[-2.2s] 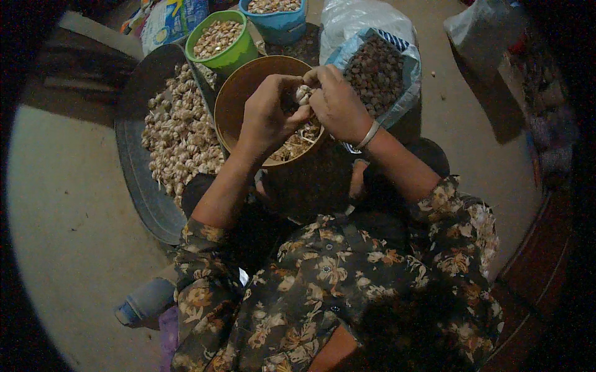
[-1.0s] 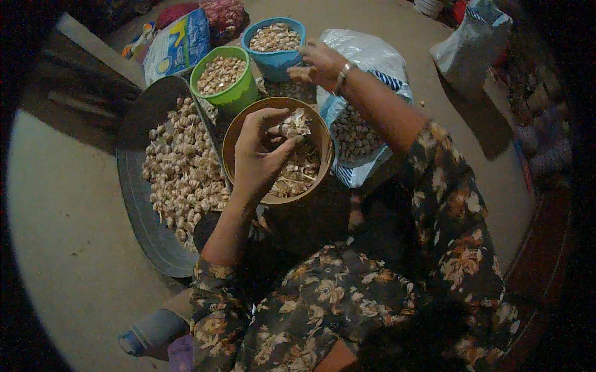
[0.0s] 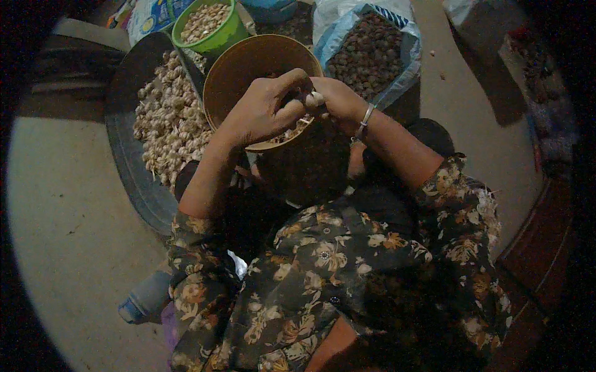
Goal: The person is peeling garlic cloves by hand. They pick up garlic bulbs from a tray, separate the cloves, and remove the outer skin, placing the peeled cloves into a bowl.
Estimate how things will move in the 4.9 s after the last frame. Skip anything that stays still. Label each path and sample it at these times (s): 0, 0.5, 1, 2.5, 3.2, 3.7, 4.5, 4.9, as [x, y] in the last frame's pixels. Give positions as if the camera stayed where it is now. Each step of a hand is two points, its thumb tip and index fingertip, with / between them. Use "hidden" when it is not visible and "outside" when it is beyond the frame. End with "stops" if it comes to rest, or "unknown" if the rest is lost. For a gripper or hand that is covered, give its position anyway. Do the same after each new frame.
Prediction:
garlic bulb: [314, 100] [304, 88] [302, 73] hidden hidden hidden hidden hidden
garlic bulb: hidden hidden hidden hidden hidden hidden [250, 84] [288, 47]
left hand: [300, 105]/[304, 89] [306, 90]/[303, 71] [304, 76]/[302, 77] [195, 66]/[203, 62] [190, 176]/[192, 174] [218, 190]/[218, 188] [198, 90]/[220, 75] [252, 54]/[251, 37]
right hand: [301, 82]/[290, 92] [304, 66]/[293, 63] [309, 55]/[292, 58] [279, 115]/[276, 98] [302, 101]/[295, 89] [304, 99]/[297, 88] [265, 48]/[244, 50] [310, 26]/[275, 35]

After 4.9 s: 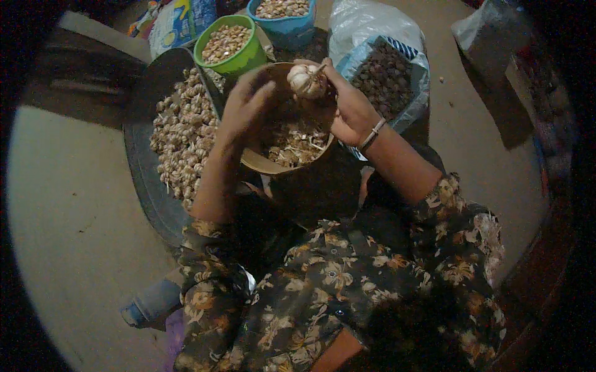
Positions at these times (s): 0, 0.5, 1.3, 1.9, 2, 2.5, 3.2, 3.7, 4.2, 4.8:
garlic bulb: [306, 81] [301, 83] [306, 98] [307, 96] [303, 94] [309, 95] [295, 92] [299, 97] [282, 83] [292, 92]
left hand: [274, 85]/[273, 68] [301, 102]/[299, 59] [300, 115]/[306, 76] [306, 111]/[307, 75] [306, 110]/[305, 74] [300, 111]/[310, 79] [297, 105]/[293, 69] [302, 110]/[298, 76] [302, 90]/[289, 61] [294, 105]/[287, 68]
right hand: [327, 61]/[295, 68] [326, 64]/[305, 71] [319, 96]/[314, 84] [320, 85]/[311, 82] [322, 83]/[314, 77] [315, 103]/[316, 86] [318, 91]/[317, 84] [312, 90]/[314, 88] outside [305, 91]/[309, 79]

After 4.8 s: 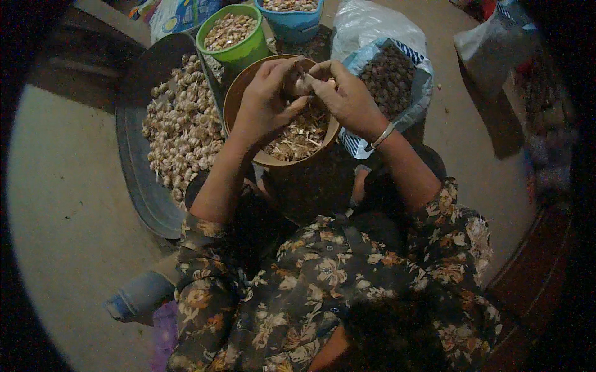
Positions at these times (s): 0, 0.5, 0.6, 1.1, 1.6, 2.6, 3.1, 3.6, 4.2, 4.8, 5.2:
garlic bulb: [300, 85] [308, 83] [307, 78] [306, 89] [310, 88] [307, 78] [310, 86] [312, 91] [319, 97] [296, 78] [320, 95]
left hand: [301, 98]/[299, 60] [318, 95]/[313, 63] [315, 93]/[308, 62] [307, 103]/[307, 74] [311, 106]/[316, 74] [310, 94]/[305, 68] [306, 101]/[307, 77] [309, 100]/[311, 77] [310, 112]/[323, 90] [294, 90]/[295, 61] [318, 103]/[313, 82]
right hand: [314, 84]/[318, 73] [330, 82]/[325, 78] [332, 80]/[327, 78] [318, 90]/[319, 87] [311, 90]/[318, 87] [334, 81]/[337, 63] [329, 82]/[327, 79] [320, 95]/[324, 82] [320, 97]/[317, 95] outside [328, 75]/[304, 87]

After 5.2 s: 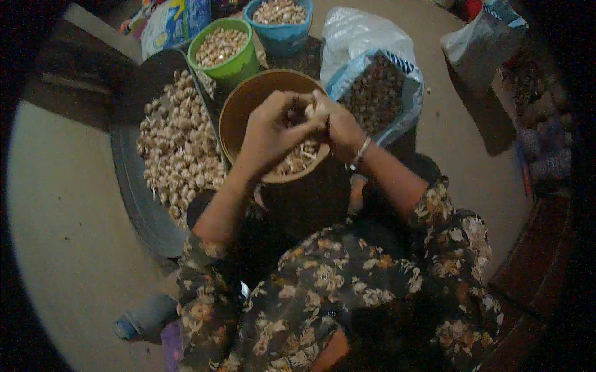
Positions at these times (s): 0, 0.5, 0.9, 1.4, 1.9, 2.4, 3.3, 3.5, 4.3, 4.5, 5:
garlic bulb: [313, 113] [323, 123] [316, 116] [314, 118] [313, 112] hidden hidden hidden hidden hidden hidden
garlic bulb: hidden hidden hidden hidden hidden hidden hidden hidden [210, 191] [207, 125] [313, 79]
left hand: [312, 121]/[307, 101] [315, 127]/[315, 121] [298, 110]/[304, 109] [309, 114]/[312, 109] [311, 119]/[312, 119] [225, 72]/[228, 78] [185, 138]/[188, 135] [180, 174]/[182, 178] [209, 194]/[205, 194] [202, 147]/[202, 138] [286, 129]/[296, 116]
right hand: [319, 91]/[296, 104] [317, 107]/[303, 113] [321, 96]/[303, 102] [324, 97]/[311, 98] [323, 94]/[315, 93] [296, 144]/[295, 122] [294, 164]/[287, 147] [300, 151]/[291, 137] [301, 146]/[295, 134] [298, 110]/[285, 114] [340, 75]/[308, 74]

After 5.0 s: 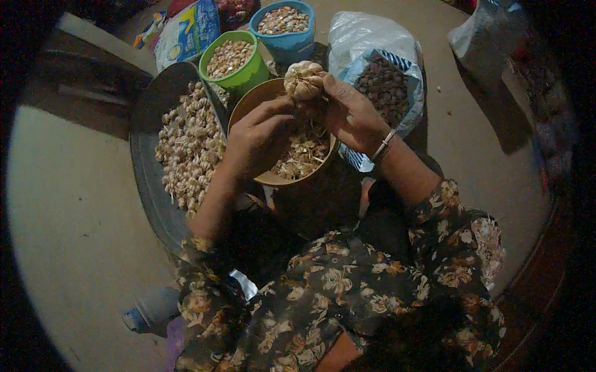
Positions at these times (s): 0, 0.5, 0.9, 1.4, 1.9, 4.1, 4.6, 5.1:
garlic bulb: [304, 81] [291, 97] [284, 103] [292, 97] [296, 116] [303, 126] [290, 113] [296, 123]
left hand: [285, 131]/[292, 118] [288, 117]/[278, 76] [288, 126]/[270, 81] [289, 118]/[277, 81] [302, 135]/[295, 89] [303, 143]/[308, 109] [299, 127]/[288, 92] [302, 138]/[300, 102]
right hand: [330, 75]/[301, 76] [309, 99]/[288, 87] [308, 100]/[295, 91] [305, 108]/[298, 91] [311, 102]/[299, 96] [317, 120]/[309, 108] [315, 113]/[305, 107] [311, 122]/[305, 117]

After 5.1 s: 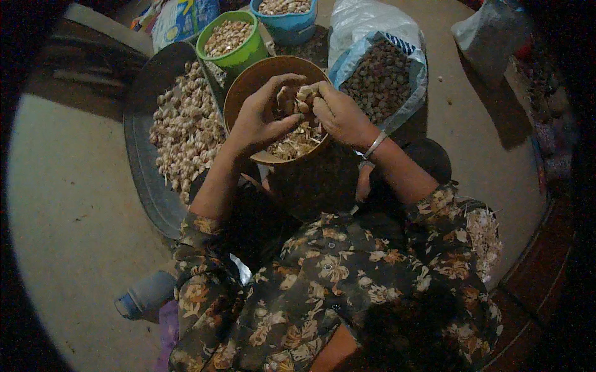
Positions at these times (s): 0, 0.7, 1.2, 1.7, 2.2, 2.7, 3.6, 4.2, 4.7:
garlic bulb: [294, 100] [266, 82] [279, 90] [299, 104] [296, 99] [295, 100] [294, 106] [285, 85] [295, 103]
left hand: [300, 116]/[300, 78] [280, 93]/[269, 64] [286, 104]/[277, 65] [302, 116]/[302, 78] [303, 111]/[298, 76] [297, 109]/[291, 72] [296, 117]/[292, 86] [288, 100]/[283, 69] [290, 111]/[294, 87]
right hand: [311, 100]/[305, 96] [298, 9]/[293, 19] [309, 77]/[301, 82] [310, 84]/[307, 95] [306, 87]/[310, 91] [305, 97]/[309, 93] [303, 100]/[305, 102] [324, 78]/[314, 78] [307, 101]/[307, 96]

